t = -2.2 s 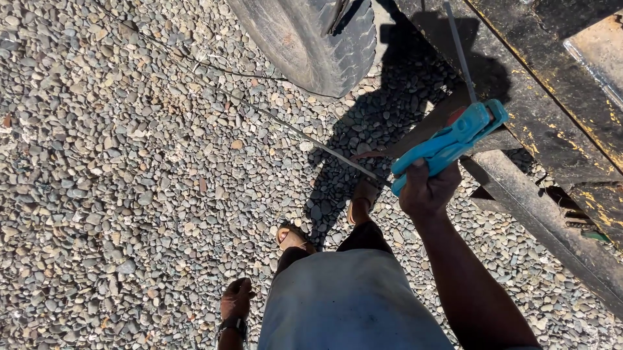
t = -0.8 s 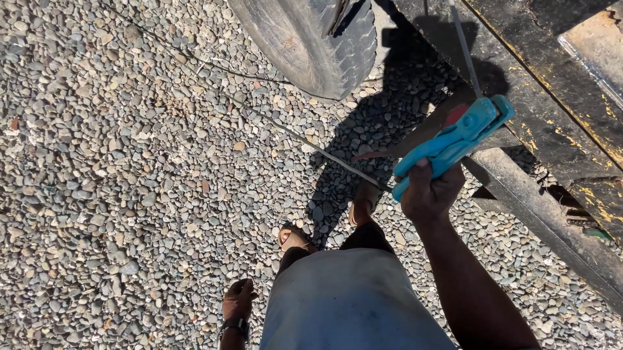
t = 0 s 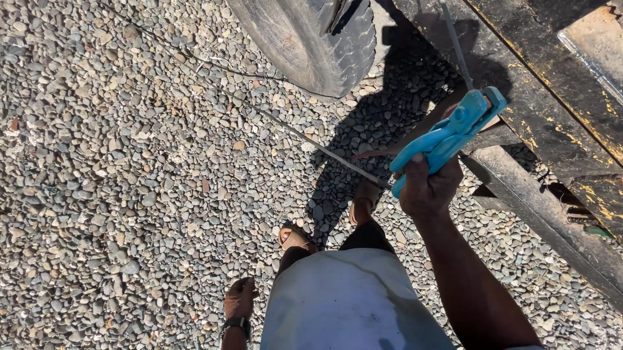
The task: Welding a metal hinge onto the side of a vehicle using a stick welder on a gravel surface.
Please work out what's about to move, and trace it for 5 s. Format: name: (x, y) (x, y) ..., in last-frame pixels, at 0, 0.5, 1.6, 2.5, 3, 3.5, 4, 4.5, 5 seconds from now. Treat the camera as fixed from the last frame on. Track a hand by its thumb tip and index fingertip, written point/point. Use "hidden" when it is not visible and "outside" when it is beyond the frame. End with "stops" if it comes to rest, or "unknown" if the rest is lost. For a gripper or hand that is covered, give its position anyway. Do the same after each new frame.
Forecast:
turquoise electrode holder with welding rod: (449, 138) (451, 136) (415, 155) (413, 137) (413, 136) (414, 136) stops
right hand: (417, 151)/(406, 154) (416, 148)/(409, 156) (395, 168)/(396, 172) (395, 149)/(395, 159) (395, 149)/(395, 156) (396, 149)/(394, 158) (396, 147)/(396, 153) (397, 147)/(396, 153) (396, 146)/(398, 147)

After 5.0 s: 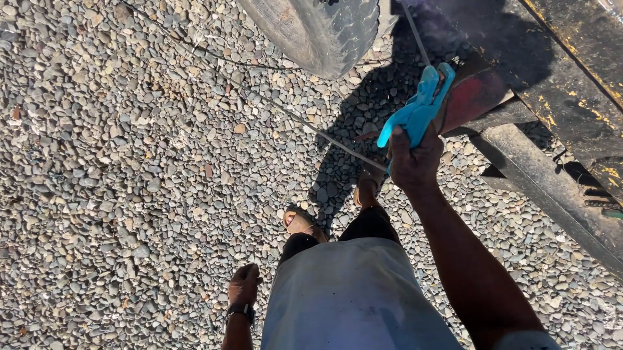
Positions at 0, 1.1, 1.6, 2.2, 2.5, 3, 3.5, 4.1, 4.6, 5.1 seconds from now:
turquoise electrode holder with welding rod: (419, 111) (416, 108) (425, 115) (420, 110) (417, 109) (417, 107) (419, 105) (417, 105) (417, 103) (455, 145)
left hand: (257, 267)/(256, 265) (257, 266)/(256, 264) (258, 264)/(256, 262) (258, 264)/(256, 263) (258, 263)/(257, 262) (257, 265)/(255, 264) (257, 264)/(256, 263) (258, 262)/(257, 262) (258, 261)/(258, 260) (267, 252)/(266, 249)
right hand: (397, 128)/(399, 128) (396, 124)/(399, 130) (403, 131)/(421, 108) (398, 126)/(402, 130) (396, 126)/(402, 126) (396, 123)/(400, 127) (398, 121)/(403, 128) (397, 121)/(406, 114) (399, 121)/(407, 127) (437, 154)/(450, 122)

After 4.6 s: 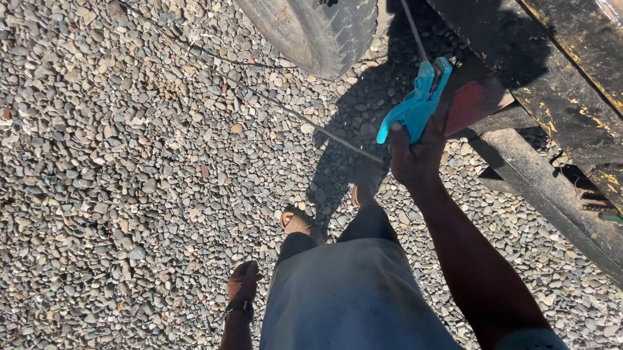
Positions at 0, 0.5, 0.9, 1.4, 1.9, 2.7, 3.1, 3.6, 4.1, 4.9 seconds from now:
turquoise electrode holder with welding rod: (416, 107) (454, 149) (478, 119) (463, 112) (459, 98) (457, 96) (457, 94) stops
left hand: (256, 263)/(256, 262) (265, 254)/(264, 252) (330, 269)/(327, 270) (304, 264)/(301, 263) (327, 270)/(324, 270) (323, 265)/(322, 265) stops
right hand: (398, 125)/(406, 131) (436, 158)/(449, 126) (465, 132)/(479, 93) (449, 130)/(467, 85) (446, 120)/(461, 73) (445, 118)/(453, 80) (445, 117)/(450, 88) (444, 115)/(457, 72) (443, 115)/(450, 81) (443, 113)/(447, 88)

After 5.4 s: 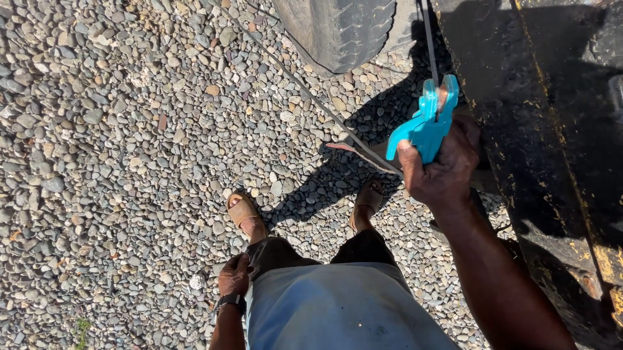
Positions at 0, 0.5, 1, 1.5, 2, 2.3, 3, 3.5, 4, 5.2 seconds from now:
right hand: (407, 146)/(437, 103) (410, 152)/(428, 121) (407, 145)/(437, 101) (405, 142)/(435, 100) (404, 140)/(423, 110) (403, 141)/(421, 108) (403, 140)/(435, 95) (402, 138)/(418, 109) (401, 136)/(421, 109) (400, 134)/(413, 108)

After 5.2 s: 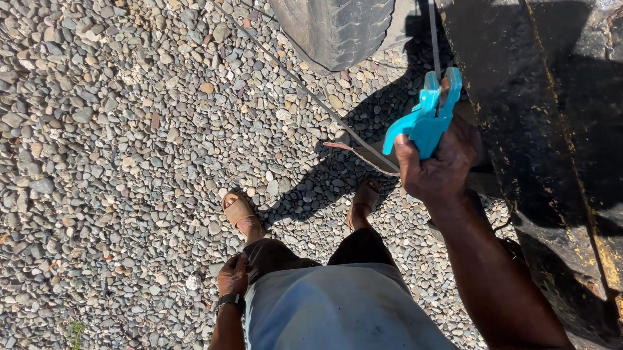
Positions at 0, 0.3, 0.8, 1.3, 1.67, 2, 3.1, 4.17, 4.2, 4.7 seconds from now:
turquoise electrode holder with welding rod: (426, 119) (425, 117) (425, 115) (427, 114) (424, 111) stops
right hand: (403, 138)/(417, 110) (403, 135)/(426, 95) (404, 135)/(414, 131) (405, 133)/(414, 146) (402, 131)/(423, 96) (403, 131)/(430, 91) (402, 129)/(418, 101) (401, 126)/(412, 120) stops

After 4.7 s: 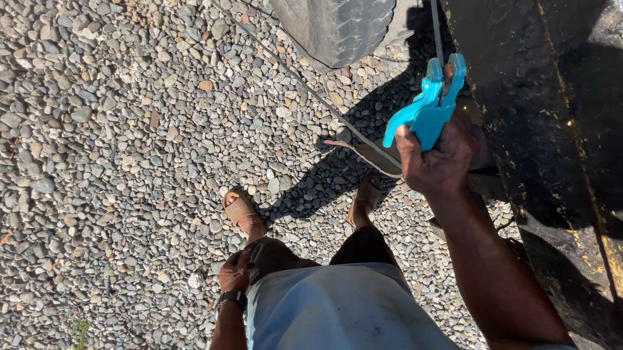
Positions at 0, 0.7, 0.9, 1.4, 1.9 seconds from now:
turquoise electrode holder with welding rod: (428, 109) (439, 121) (435, 109) (433, 102) (432, 98)
right hand: (406, 131)/(413, 117) (407, 134)/(417, 116) (407, 132)/(416, 119) (408, 125)/(418, 107) (406, 123)/(420, 99)

